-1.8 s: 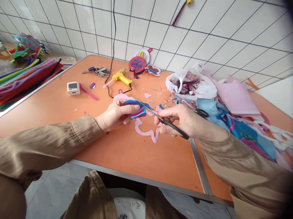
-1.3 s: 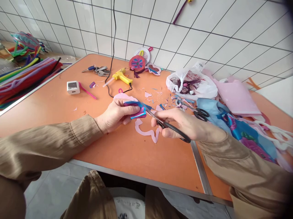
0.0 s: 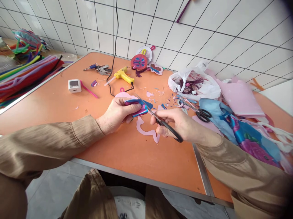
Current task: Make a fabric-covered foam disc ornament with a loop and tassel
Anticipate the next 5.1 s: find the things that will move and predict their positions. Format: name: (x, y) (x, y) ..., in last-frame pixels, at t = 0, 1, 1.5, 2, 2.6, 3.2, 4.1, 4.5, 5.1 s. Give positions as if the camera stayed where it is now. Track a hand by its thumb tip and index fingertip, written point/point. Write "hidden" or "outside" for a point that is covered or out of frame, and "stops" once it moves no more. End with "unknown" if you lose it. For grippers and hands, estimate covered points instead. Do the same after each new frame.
purple and blue flower fabric piece: (139, 108) (139, 106) (139, 109) (139, 110) (139, 110) (139, 111) (139, 113) stops
left hand: (144, 106)/(136, 114) (144, 105)/(137, 111) (145, 107)/(136, 113) (145, 108)/(136, 114) (144, 108)/(137, 114) (144, 109)/(137, 113) (148, 111)/(134, 117) (149, 113)/(135, 118) (148, 113)/(137, 118)
right hand: (149, 133)/(155, 128) (151, 132)/(158, 130) (156, 135)/(156, 130) (156, 133)/(155, 129) (152, 132)/(157, 130) (151, 135)/(158, 131) (155, 137)/(156, 132) (153, 136)/(156, 132) (152, 136)/(159, 132)

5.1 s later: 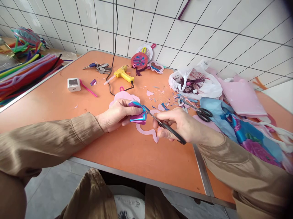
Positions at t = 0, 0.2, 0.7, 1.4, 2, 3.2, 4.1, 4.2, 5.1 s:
large black-handled scissors: (162, 123) (163, 124) (162, 128) (164, 127) (162, 130) (163, 130) (164, 130) (164, 129) (162, 131)
purple and blue flower fabric piece: (139, 113) (139, 114) (140, 119) (139, 120) (139, 122) (139, 123) (138, 124) stops
left hand: (148, 112)/(136, 117) (148, 113)/(136, 118) (148, 120)/(134, 122) (149, 121)/(132, 122) (152, 124)/(136, 125) (151, 126)/(133, 126) (146, 127)/(134, 128) (146, 127)/(134, 128) (145, 128)/(135, 131)
right hand: (152, 136)/(158, 132) (154, 136)/(159, 133) (150, 140)/(158, 133) (153, 140)/(163, 135) (150, 141)/(165, 132) (148, 142)/(172, 132) (152, 143)/(169, 138) (152, 143)/(168, 137) (148, 144)/(162, 137)

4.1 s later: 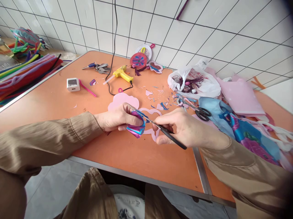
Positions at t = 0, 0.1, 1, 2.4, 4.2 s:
large black-handled scissors: (163, 129) (163, 128) (160, 130) (171, 131) (181, 122)
right hand: (151, 142)/(167, 137) (151, 142)/(166, 136) (147, 143)/(161, 136) (157, 143)/(167, 137) (165, 130)/(167, 125)

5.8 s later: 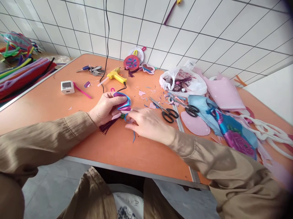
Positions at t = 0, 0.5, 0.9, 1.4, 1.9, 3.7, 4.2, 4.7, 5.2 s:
purple and blue flower fabric piece: (123, 103) (123, 102) (128, 103) (128, 103) (130, 110) (132, 108) (134, 109) (139, 123) (140, 134)
pink foam disc with loop and tassel: (114, 92) (114, 92) (114, 92) (114, 92) (114, 92) (114, 92) (114, 92) (114, 92) (118, 105)
left hand: (130, 100)/(117, 105) (132, 99)/(119, 105) (134, 98)/(128, 106) (126, 85)/(127, 105) (138, 105)/(135, 104) (132, 104)/(129, 105) (131, 103)/(131, 101) (135, 98)/(130, 108) (114, 99)/(112, 95)

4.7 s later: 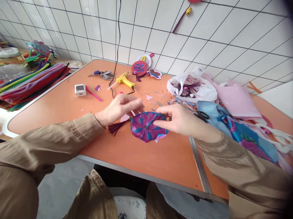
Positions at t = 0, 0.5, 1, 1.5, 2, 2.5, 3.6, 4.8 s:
purple and blue flower fabric piece: (148, 127) (148, 138) (147, 135) (147, 105) (155, 100) (156, 97) (158, 100) (161, 100)
pink foam disc with loop and tassel: (125, 115) (126, 108) (133, 108) (148, 90) (161, 81) (162, 81) (165, 83) (166, 82)
left hand: (145, 102)/(139, 111) (122, 102)/(121, 98) (138, 96)/(134, 98) (150, 87)/(143, 90) (156, 82)/(154, 83) (167, 77)/(162, 83) (171, 84)/(164, 87) (167, 88)/(162, 91)
right hand: (151, 124)/(158, 126) (151, 134)/(155, 142) (147, 118)/(155, 127) (153, 98)/(157, 101) (161, 89)/(164, 94) (164, 85)/(165, 88) (160, 84)/(167, 85) (165, 80)/(169, 89)

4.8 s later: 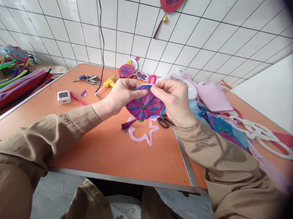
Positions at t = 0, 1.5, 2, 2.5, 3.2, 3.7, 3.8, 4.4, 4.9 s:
purple and blue flower fabric piece: (145, 103) (144, 95) (143, 95) (138, 86) (137, 85) (139, 89) (139, 92) (142, 100) (142, 100)
pink foam disc with loop and tassel: (147, 86) (143, 96) (142, 96) (138, 87) (137, 87) (139, 91) (139, 94) (142, 100) (142, 100)
left hand: (150, 91)/(145, 95) (135, 57)/(144, 81) (144, 86)/(140, 89) (137, 78)/(136, 81) (139, 77)/(134, 81) (143, 81)/(138, 85) (145, 83)/(138, 88) (150, 95)/(142, 95) (147, 93)/(142, 94)
right hand: (147, 85)/(152, 93) (148, 84)/(160, 96) (159, 74)/(159, 95) (137, 102)/(140, 98) (137, 100)/(139, 98) (150, 86)/(146, 91) (156, 81)/(151, 86) (147, 91)/(149, 94) (148, 90)/(152, 96)

